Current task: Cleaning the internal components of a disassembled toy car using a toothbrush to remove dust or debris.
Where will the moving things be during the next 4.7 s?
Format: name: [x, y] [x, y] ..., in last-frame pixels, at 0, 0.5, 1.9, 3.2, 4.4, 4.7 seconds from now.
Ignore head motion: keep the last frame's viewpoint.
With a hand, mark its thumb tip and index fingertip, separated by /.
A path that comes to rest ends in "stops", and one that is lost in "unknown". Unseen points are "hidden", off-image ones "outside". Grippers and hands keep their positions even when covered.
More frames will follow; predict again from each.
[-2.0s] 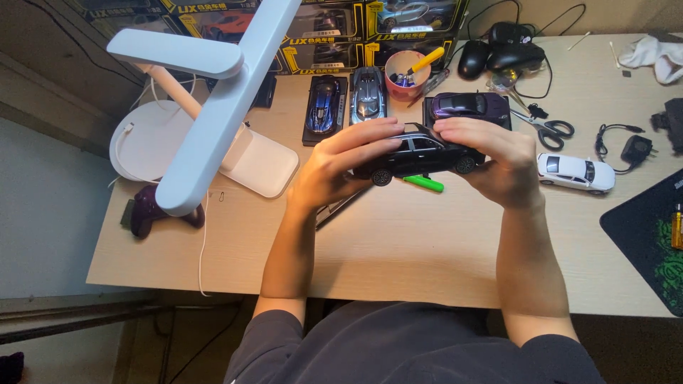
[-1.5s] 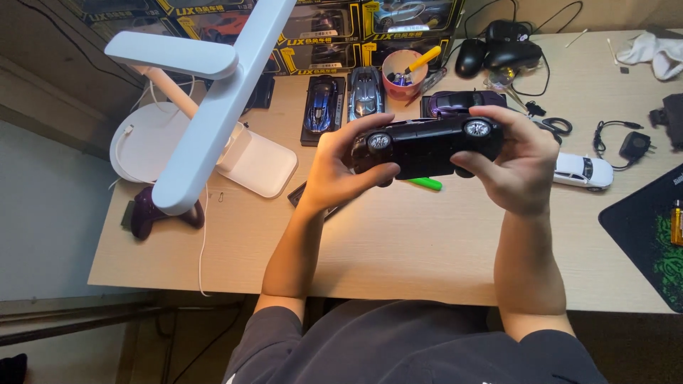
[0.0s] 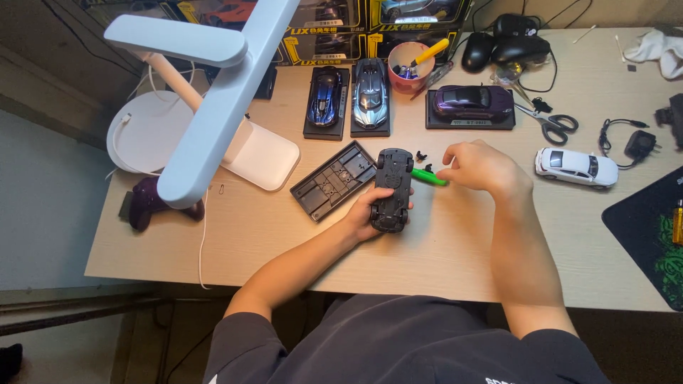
black toy car: [392, 190] [390, 187] [402, 218] [403, 200] [407, 207] [406, 208]
left hand: [396, 189]/[401, 183] [367, 163]/[405, 175] [404, 184]/[424, 208] [393, 174]/[421, 194] [398, 183]/[422, 204] [400, 185]/[421, 207]
right hand: [443, 173]/[448, 165] [437, 186]/[447, 187] [361, 158]/[362, 155] [449, 163]/[449, 162] [430, 176]/[429, 170] [429, 174]/[429, 171]

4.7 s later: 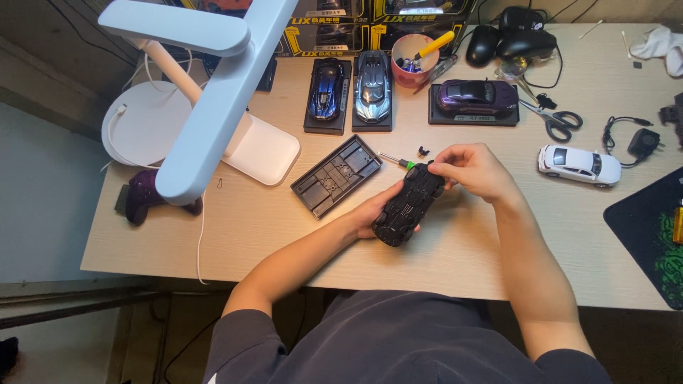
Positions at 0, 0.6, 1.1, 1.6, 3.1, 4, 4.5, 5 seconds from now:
black toy car: [409, 204] [406, 200] [407, 202] [407, 203] [309, 145] [350, 163] [344, 157] [341, 156]
left hand: [403, 181]/[423, 203] [399, 173]/[425, 199] [400, 174]/[425, 200] [401, 177]/[425, 202] [277, 133]/[324, 131] [324, 146]/[365, 151] [317, 141]/[362, 141] [316, 143]/[357, 140]
right hand: [432, 170]/[433, 166] [434, 165]/[432, 164] [435, 166]/[433, 161] [433, 168]/[431, 163] [369, 155]/[369, 154] [380, 156]/[377, 151] [352, 190]/[353, 190] [353, 195]/[359, 194]

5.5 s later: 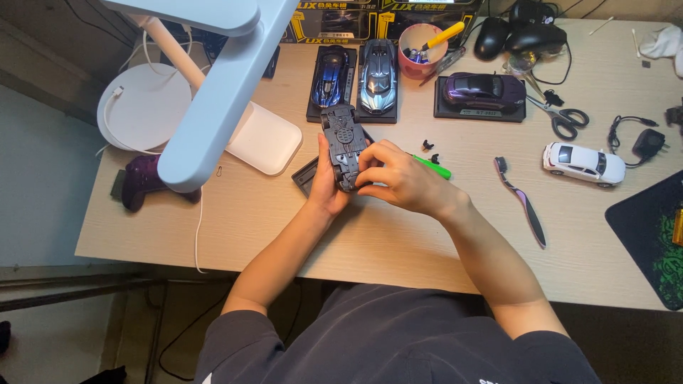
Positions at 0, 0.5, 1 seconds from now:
right hand: [356, 190]/[359, 186] [361, 186]/[362, 185] [434, 178]/[452, 177]

